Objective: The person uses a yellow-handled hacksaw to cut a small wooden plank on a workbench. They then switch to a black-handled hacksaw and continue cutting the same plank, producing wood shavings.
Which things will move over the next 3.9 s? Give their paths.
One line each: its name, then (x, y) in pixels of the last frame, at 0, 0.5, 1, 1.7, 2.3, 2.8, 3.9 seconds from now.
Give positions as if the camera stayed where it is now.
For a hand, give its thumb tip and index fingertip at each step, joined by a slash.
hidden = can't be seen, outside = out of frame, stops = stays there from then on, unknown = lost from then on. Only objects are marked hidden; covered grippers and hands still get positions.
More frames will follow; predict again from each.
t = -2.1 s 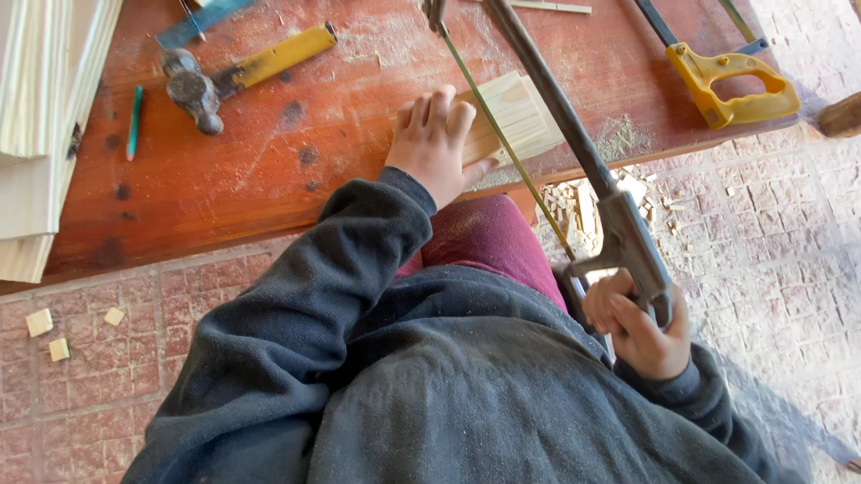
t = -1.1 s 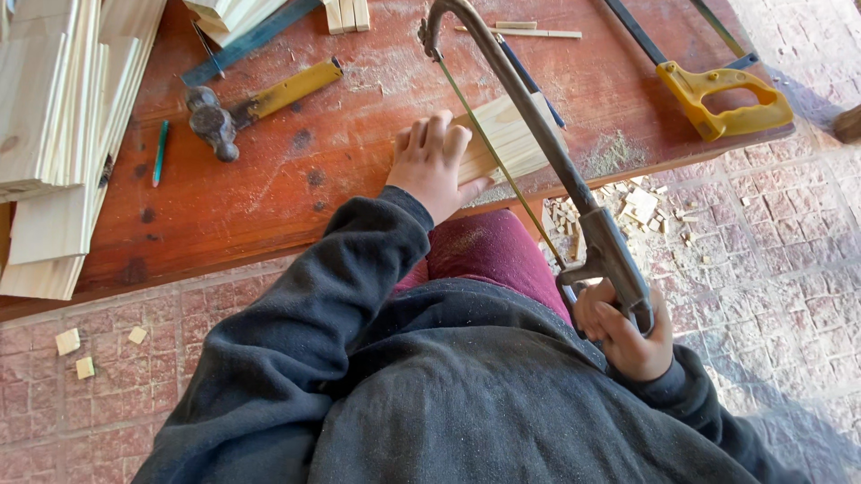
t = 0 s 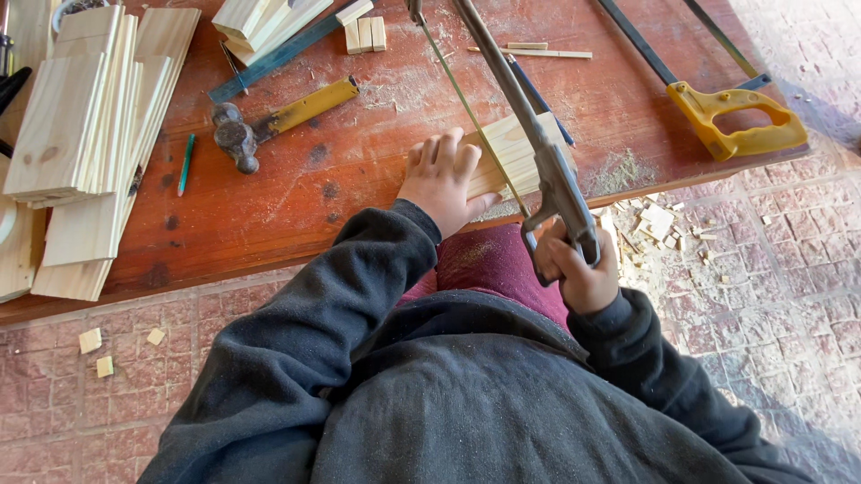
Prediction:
dark gray metal hacksaw: (522, 128) (547, 179) (518, 128) (514, 139) (510, 139) (519, 127) (564, 118)
left hand: (492, 199)/(471, 160) (496, 198)/(473, 159) (494, 198)/(473, 159) (492, 201)/(471, 162) (494, 205)/(475, 161) (481, 203)/(476, 135) (465, 152)/(465, 133)
right hand: (546, 246)/(550, 267) (580, 318)/(583, 341) (542, 250)/(546, 274) (540, 262)/(544, 282) (528, 281)/(536, 293) (543, 291)/(544, 295) (566, 288)/(565, 292)

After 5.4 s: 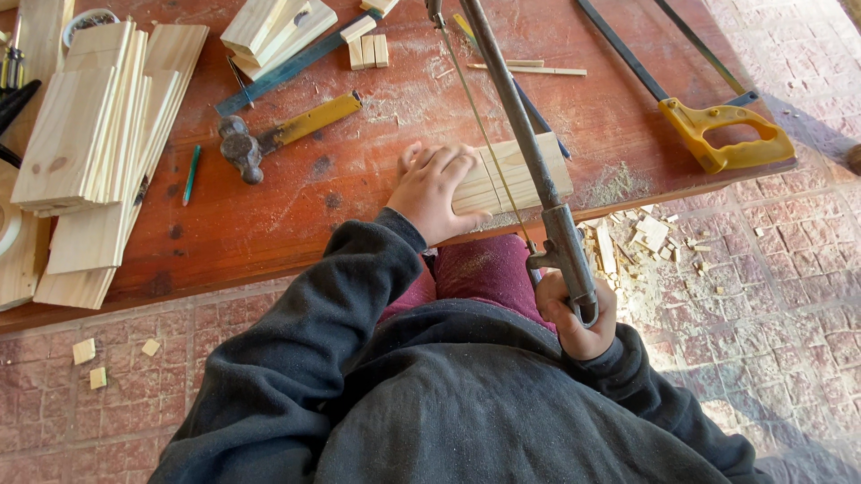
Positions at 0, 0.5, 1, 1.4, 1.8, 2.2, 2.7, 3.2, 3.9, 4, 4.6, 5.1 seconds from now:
dark gray metal hacksaw: (527, 155) (518, 164) (519, 168) (510, 156) (516, 156) (523, 155) (519, 178) (530, 202) (527, 176) (527, 169) (531, 189) (527, 165)
right hand: (548, 306)/(550, 314) (537, 312)/(542, 318) (534, 316)/(535, 321) (524, 299)/(526, 310) (530, 298)/(529, 313) (536, 293)/(535, 309) (537, 323)/(539, 339) (556, 355)/(557, 367) (551, 328)/(548, 339) (539, 313)/(536, 324) (555, 338)/(553, 348) (548, 312)/(543, 324)

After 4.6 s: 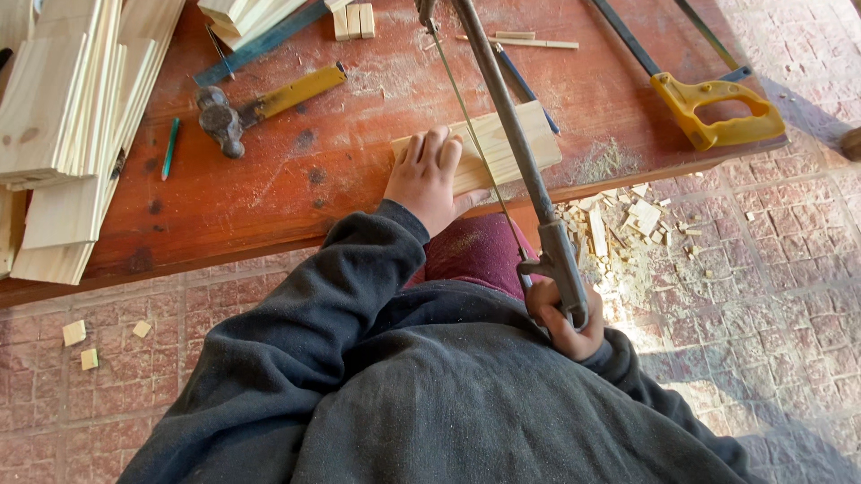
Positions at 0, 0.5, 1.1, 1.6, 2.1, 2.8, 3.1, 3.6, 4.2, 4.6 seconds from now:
dark gray metal hacksaw: (519, 161) (515, 136) (517, 160) (513, 142) (512, 133) (518, 174) (532, 174) (556, 143) (570, 142) (596, 131)
small pale wooden plank: (471, 153) (471, 154) (469, 155) (471, 154) (473, 153) (467, 147) (468, 146) (473, 146) (470, 147) (468, 119)
left hand: (483, 195)/(456, 144) (484, 196)/(457, 143) (484, 197)/(456, 146) (484, 196)/(457, 147) (484, 197)/(457, 147) (479, 186)/(452, 142) (477, 185)/(454, 140) (477, 187)/(461, 136) (472, 169)/(478, 160) (471, 119)/(463, 119)
right hand: (541, 311)/(539, 322) (534, 286)/(530, 298) (545, 317)/(547, 331) (536, 296)/(534, 303) (529, 281)/(526, 289) (556, 326)/(557, 333) (581, 322)/(580, 331) (599, 319)/(600, 326) stops

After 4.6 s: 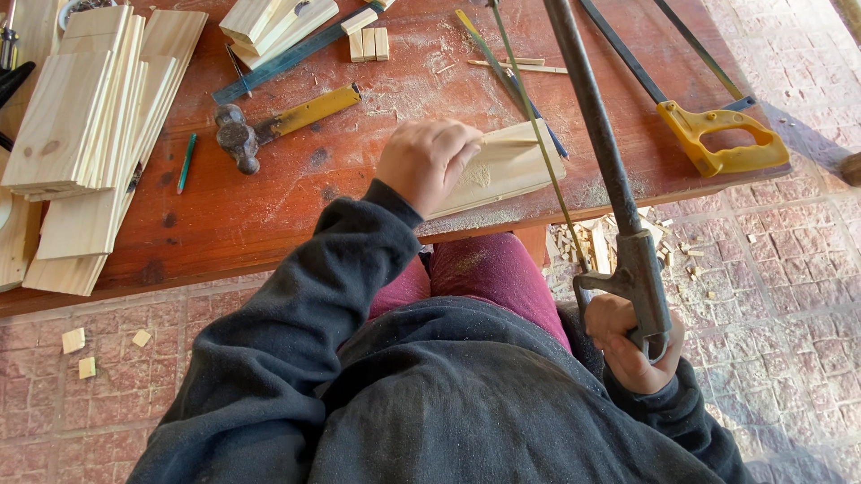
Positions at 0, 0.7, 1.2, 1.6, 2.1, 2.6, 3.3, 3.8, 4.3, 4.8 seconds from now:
dark gray metal hacksaw: (603, 161) (585, 173) (581, 172) (582, 174) (546, 184) (533, 169) (532, 166) (520, 170) (510, 149) (517, 162)
small pale wooden plank: (478, 145) (473, 150) (463, 141) (468, 153) (464, 181) (466, 168) (470, 157) (468, 162) (467, 161) (463, 156)
left hand: (480, 145)/(472, 145) (463, 129)/(461, 130) (446, 126)/(447, 113) (454, 144)/(453, 132) (466, 219)/(461, 197) (475, 201)/(440, 133) (481, 198)/(439, 133) (481, 199)/(439, 127) (480, 198)/(441, 134) (480, 190)/(437, 132)
right hand: (609, 344)/(608, 348) (595, 347)/(594, 348) (601, 343)/(595, 347) (601, 343)/(597, 346) (583, 347)/(581, 354) (578, 337)/(579, 343) (570, 317)/(574, 325) (563, 321)/(567, 328) (548, 285)/(551, 299) (559, 305)/(564, 327)

